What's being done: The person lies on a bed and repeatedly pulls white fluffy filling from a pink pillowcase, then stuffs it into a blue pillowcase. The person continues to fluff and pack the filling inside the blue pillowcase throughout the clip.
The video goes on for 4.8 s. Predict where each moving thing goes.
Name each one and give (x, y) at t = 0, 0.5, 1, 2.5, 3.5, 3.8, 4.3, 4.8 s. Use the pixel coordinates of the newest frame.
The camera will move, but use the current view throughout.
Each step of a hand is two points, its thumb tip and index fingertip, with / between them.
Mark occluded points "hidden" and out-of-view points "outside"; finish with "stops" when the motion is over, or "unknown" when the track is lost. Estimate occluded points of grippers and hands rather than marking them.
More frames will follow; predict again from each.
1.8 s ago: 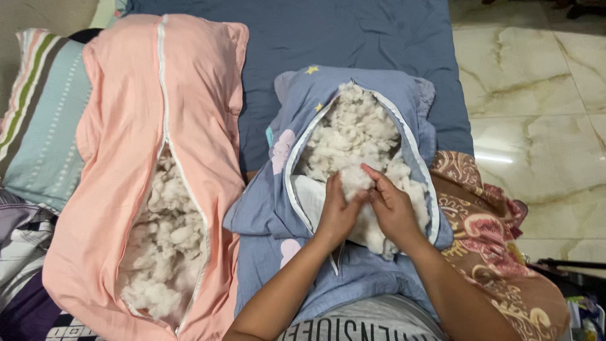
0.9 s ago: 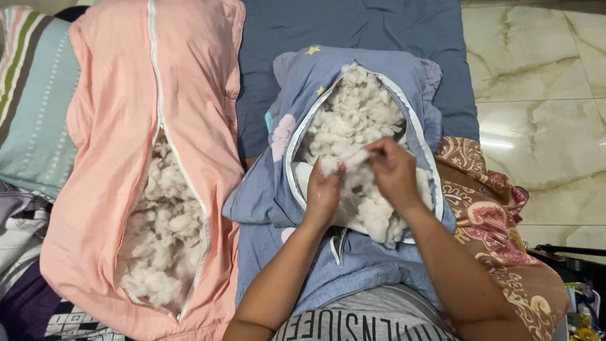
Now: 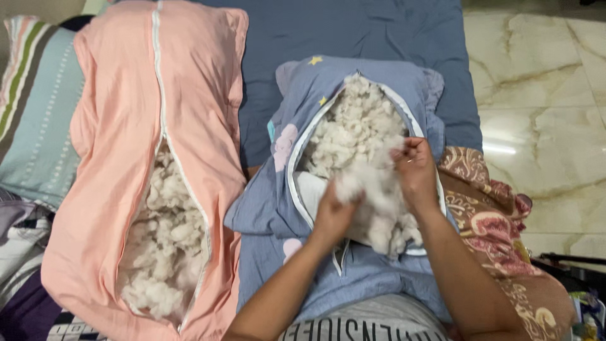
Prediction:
white fluffy filling clump: (365, 178) (359, 184) (353, 170) (368, 165) (364, 173) (367, 182) (360, 174) (361, 173)
left hand: (363, 195)/(355, 178) (356, 184)/(354, 170) (347, 181)/(348, 169) (350, 194)/(342, 174) (360, 195)/(341, 171) (356, 211)/(363, 187) (361, 199)/(355, 190) (363, 196)/(346, 169)
right hand: (394, 149)/(399, 144) (376, 189)/(368, 173) (365, 191)/(363, 168) (377, 170)/(372, 166) (381, 193)/(369, 174) (388, 193)/(386, 155) (368, 194)/(363, 173) (372, 180)/(371, 163)

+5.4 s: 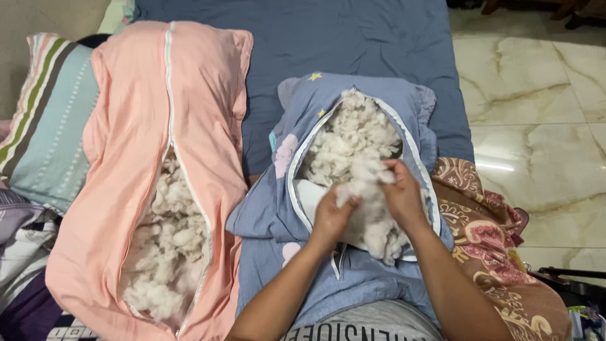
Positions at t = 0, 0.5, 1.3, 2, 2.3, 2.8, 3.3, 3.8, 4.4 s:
white fluffy filling clump: (365, 182) (379, 194) (376, 193) (359, 191) (356, 181) (363, 184) (355, 187) (347, 178) (323, 156)
left hand: (357, 197)/(356, 189) (370, 223)/(370, 208) (364, 213)/(361, 208) (359, 211)/(359, 197) (359, 202)/(351, 187) (357, 203)/(357, 193) (348, 204)/(353, 187) (352, 205)/(348, 197) (331, 196)/(322, 179)
right hand: (382, 182)/(377, 163) (391, 160)/(391, 154) (391, 168)/(391, 159) (367, 178)/(361, 160) (369, 191)/(365, 172) (384, 180)/(378, 161) (376, 197)/(366, 185) (354, 197)/(352, 182) (335, 192)/(320, 165)

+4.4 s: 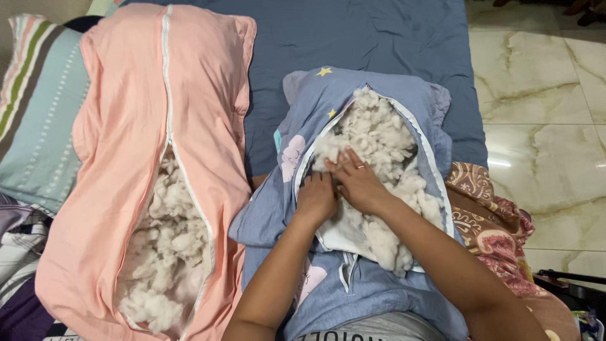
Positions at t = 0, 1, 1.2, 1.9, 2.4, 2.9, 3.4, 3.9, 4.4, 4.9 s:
white fluffy filling clump: (388, 248) (388, 231) (394, 212) (376, 204) (397, 198) (372, 194) (371, 193) (371, 187) (389, 202) (363, 195)
left hand: (337, 194)/(328, 176) (389, 233)/(381, 201) (390, 215)/(381, 191) (353, 199)/(351, 186) (352, 204)/(348, 194) (363, 208)/(359, 199) (371, 201)/(368, 194) (368, 204)/(368, 185) (363, 214)/(364, 193) (360, 206)/(365, 201)
right hand: (341, 190)/(326, 161) (389, 226)/(385, 210) (394, 204)/(398, 185) (395, 211)/(394, 192) (437, 171)/(434, 166) (390, 194)/(382, 185) (377, 200)/(378, 192) (385, 201)/(385, 171) (422, 175)/(421, 160) (391, 207)/(377, 191)

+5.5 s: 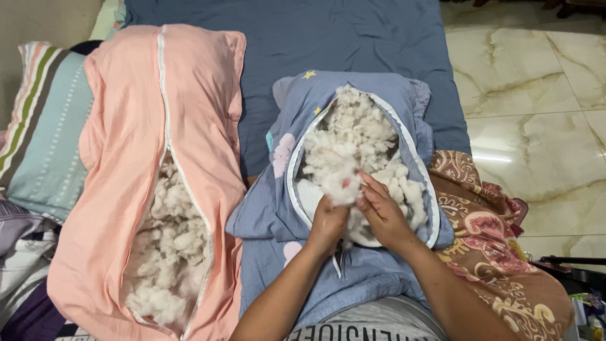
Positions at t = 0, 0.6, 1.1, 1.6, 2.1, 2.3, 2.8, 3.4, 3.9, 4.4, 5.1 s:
white fluffy filling clump: (343, 185) (347, 184) (349, 188) (355, 198) (355, 196) (355, 190) (345, 185) (335, 181) (357, 174) (354, 177) (371, 170)
left hand: (349, 203)/(354, 188) (357, 199)/(357, 186) (364, 209)/(357, 190) (362, 217)/(361, 196) (362, 210)/(359, 198) (351, 203)/(352, 195) (353, 201)/(355, 191) (348, 203)/(347, 191) (352, 203)/(346, 207) (352, 201)/(355, 187) (353, 199)/(350, 193)
right hand: (357, 201)/(353, 180) (362, 191)/(363, 190) (378, 184)/(369, 176) (384, 173)/(387, 168) (377, 178)/(381, 175) (390, 172)/(392, 162) (374, 188)/(363, 177) (351, 201)/(351, 177) (380, 161)/(375, 148) (373, 175)/(364, 173) (388, 152)/(383, 143)

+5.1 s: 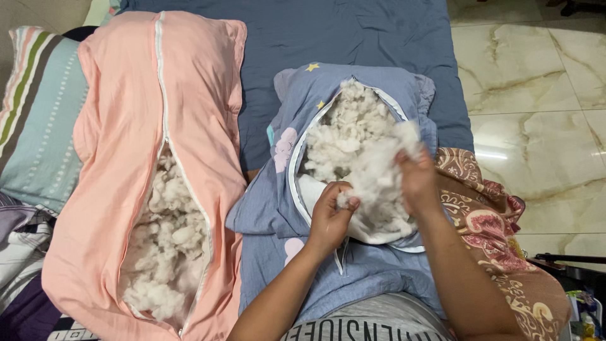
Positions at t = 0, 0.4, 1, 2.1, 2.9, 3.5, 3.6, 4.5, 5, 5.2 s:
white fluffy filling clump: (376, 169) (361, 172) (355, 174) (349, 176) (359, 172) (370, 168) (372, 166) (358, 172) (367, 174) (362, 180)
left hand: (358, 198)/(354, 191) (357, 195)/(352, 188) (356, 188)/(356, 180) (354, 190)/(349, 182) (347, 192)/(345, 177) (336, 188)/(340, 176) (343, 190)/(336, 173) (353, 190)/(356, 188) (369, 203)/(361, 183) (363, 205)/(367, 185)
right hand: (394, 150)/(388, 141) (369, 173)/(366, 170) (375, 184)/(364, 170) (360, 193)/(355, 176) (386, 170)/(392, 158) (397, 171)/(395, 159) (400, 172)/(402, 150) (367, 198)/(363, 190) (389, 176)/(391, 176) (379, 175)/(382, 174)

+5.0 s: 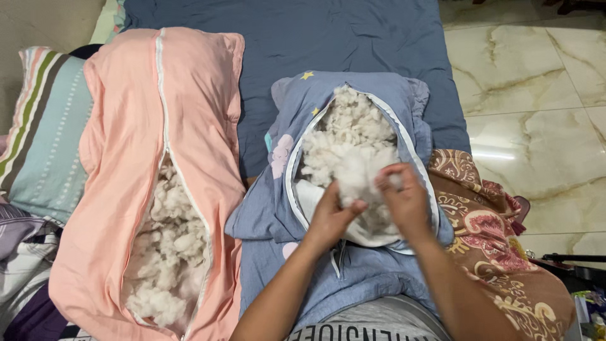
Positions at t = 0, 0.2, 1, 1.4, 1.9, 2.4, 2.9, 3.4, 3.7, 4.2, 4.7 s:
white fluffy filling clump: (358, 176) (354, 182) (359, 184) (352, 187) (345, 184) (361, 184) (352, 203) (352, 181) (348, 183) (325, 159) hidden
left hand: (361, 205)/(354, 186) (356, 207)/(359, 186) (351, 215)/(349, 190) (354, 204)/(348, 187) (335, 186)/(334, 172) (329, 195)/(329, 191) (341, 203)/(341, 187) (342, 193)/(335, 182) (340, 191)/(340, 186) (314, 187)/(310, 165) (287, 185)/(293, 165)
right hand: (379, 178)/(381, 177) (369, 177)/(373, 176) (377, 182)/(377, 160) (364, 196)/(363, 183) (352, 206)/(360, 189) (395, 177)/(395, 157) (366, 208)/(364, 187) (361, 203)/(367, 164) (355, 191)/(354, 178) (331, 201)/(324, 161) (325, 162)/(328, 157)

